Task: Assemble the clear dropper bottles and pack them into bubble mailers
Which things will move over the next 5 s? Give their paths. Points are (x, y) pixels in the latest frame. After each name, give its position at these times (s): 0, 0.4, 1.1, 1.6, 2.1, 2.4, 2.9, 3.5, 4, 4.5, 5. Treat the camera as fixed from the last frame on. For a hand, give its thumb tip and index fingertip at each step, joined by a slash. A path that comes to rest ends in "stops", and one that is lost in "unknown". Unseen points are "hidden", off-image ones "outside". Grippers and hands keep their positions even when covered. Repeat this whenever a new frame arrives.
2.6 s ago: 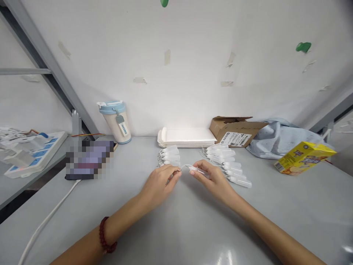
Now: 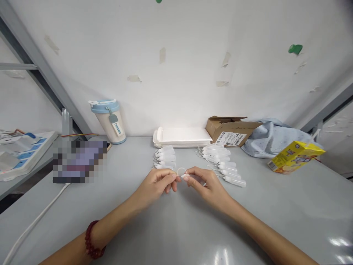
clear dropper bottle with white cap: (192, 177) (190, 179) (189, 180) (190, 180) (187, 180) (180, 166) (165, 169) (167, 170) (169, 164) stops
clear dropper bottle with white cap: hidden hidden hidden hidden hidden hidden hidden (211, 152) (210, 153) (191, 167) (190, 169)
left hand: (176, 175)/(179, 188) (176, 177)/(173, 193) (177, 177)/(179, 191) (178, 177)/(175, 186) (178, 178)/(176, 186) (167, 166)/(165, 173) (157, 160)/(156, 165) (164, 169)/(157, 176) (168, 169)/(159, 179) (174, 170)/(176, 170) (176, 175)/(177, 180)
right hand: (185, 177)/(184, 183) (185, 177)/(183, 185) (184, 181)/(182, 183) (183, 180)/(182, 183) (182, 182)/(180, 180) (195, 164)/(193, 164) (211, 158)/(207, 157) (211, 162)/(208, 159) (206, 154)/(203, 153) (196, 161)/(192, 169) (195, 162)/(192, 171)

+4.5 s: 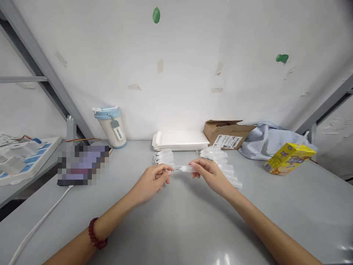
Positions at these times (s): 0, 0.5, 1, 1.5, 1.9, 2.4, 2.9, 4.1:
clear dropper bottle with white cap: (189, 169) (187, 170) (186, 172) (185, 175) (185, 172) (184, 174) (182, 175) (181, 178)
left hand: (172, 171)/(174, 172) (174, 177)/(175, 181) (174, 174)/(176, 179) (174, 174)/(175, 180) (173, 174)/(174, 180) (174, 176)/(174, 183) (175, 177)/(174, 183) (175, 179)/(173, 186)
right hand: (192, 163)/(189, 171) (191, 163)/(189, 173) (190, 165)/(188, 174) (189, 166)/(187, 176) (190, 164)/(188, 174) (188, 167)/(187, 177) (186, 170)/(185, 182) (185, 174)/(180, 182)

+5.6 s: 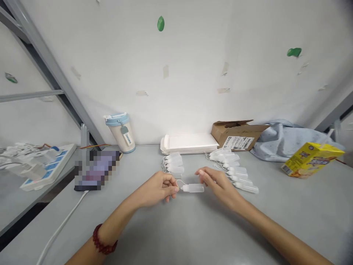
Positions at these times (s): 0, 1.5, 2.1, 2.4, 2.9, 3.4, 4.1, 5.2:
clear dropper bottle with white cap: (193, 188) (175, 183) (180, 184) stops
clear dropper bottle with white cap: hidden (218, 157) (211, 156) (197, 171) (196, 173) (195, 175) (194, 174) (192, 180)
left hand: (179, 189)/(176, 194) (169, 184)/(169, 183) (174, 179)/(171, 182) (181, 180)/(182, 180) (182, 174)/(178, 187) (181, 174)/(177, 188) (181, 172)/(176, 186) (181, 176)/(176, 189)
right hand: (200, 171)/(197, 181) (221, 159)/(217, 156) (215, 155)/(213, 154) (204, 165)/(201, 168) (203, 166)/(201, 172) (202, 168)/(199, 175) (201, 168)/(199, 176) (199, 176)/(197, 183)

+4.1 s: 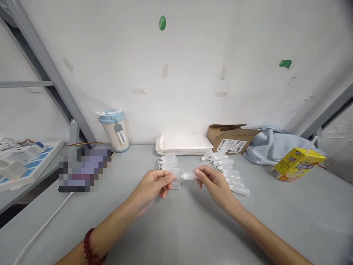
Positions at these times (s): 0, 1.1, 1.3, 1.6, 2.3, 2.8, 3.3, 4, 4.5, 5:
clear dropper bottle with white cap: (190, 176) (188, 181) (188, 180) (188, 179) (188, 179) (186, 181) (187, 180) (186, 183) (181, 187) (168, 177)
left hand: (176, 173)/(171, 188) (176, 178)/(170, 191) (177, 178)/(171, 191) (177, 178)/(175, 191) (176, 177)/(175, 188) (176, 181)/(174, 192) (176, 181)/(175, 191) (176, 183)/(173, 192) (170, 186)/(167, 196) (158, 177)/(156, 183)
right hand: (196, 170)/(194, 178) (194, 178)/(192, 185) (194, 178)/(191, 185) (195, 177)/(192, 183) (195, 177)/(193, 180) (193, 179)/(191, 181) (195, 178)/(192, 179) (193, 180)/(191, 181) (187, 190)/(185, 185) (183, 202)/(174, 197)

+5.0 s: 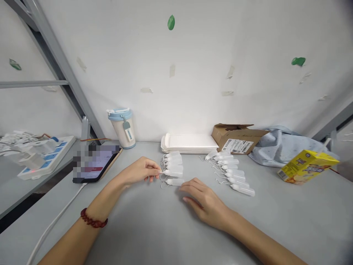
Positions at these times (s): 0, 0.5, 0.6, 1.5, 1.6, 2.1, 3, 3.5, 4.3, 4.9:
clear dropper bottle with white cap: (211, 155) (211, 155) (211, 155) (211, 155) (211, 155) (214, 157) (202, 175) (197, 179) (197, 182) (199, 185)
left hand: (163, 173)/(161, 179) (167, 177)/(160, 186) (167, 177)/(160, 185) (161, 167)/(160, 173) (161, 168)/(160, 173) (167, 170)/(165, 177) (179, 175)/(181, 175) (184, 182)/(184, 187) (185, 181)/(184, 188) (186, 186)/(185, 193)
right hand: (187, 198)/(178, 193) (184, 205)/(176, 197) (184, 205)/(177, 198) (218, 163)/(207, 158) (222, 165)/(207, 156) (220, 168)/(206, 161) (200, 175)/(193, 173) (196, 178)/(192, 175) (194, 181)/(191, 180) (193, 185)/(190, 183)

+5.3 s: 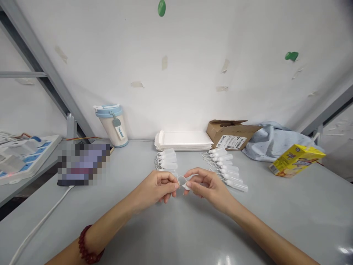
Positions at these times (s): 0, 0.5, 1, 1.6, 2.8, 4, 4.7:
clear dropper bottle with white cap: (190, 185) (189, 189) (190, 188) (190, 189) (171, 172) stops
left hand: (180, 184)/(179, 192) (179, 190)/(179, 197) (183, 195)/(183, 196) (180, 192)/(180, 198) (162, 172)/(158, 177) (158, 159)/(155, 166) (160, 160)/(156, 167)
right hand: (187, 181)/(185, 179) (185, 188)/(184, 181) (185, 187)/(183, 181) (185, 188)/(183, 182) (233, 158)/(221, 153) (229, 161)/(223, 158) (224, 159)/(221, 157)

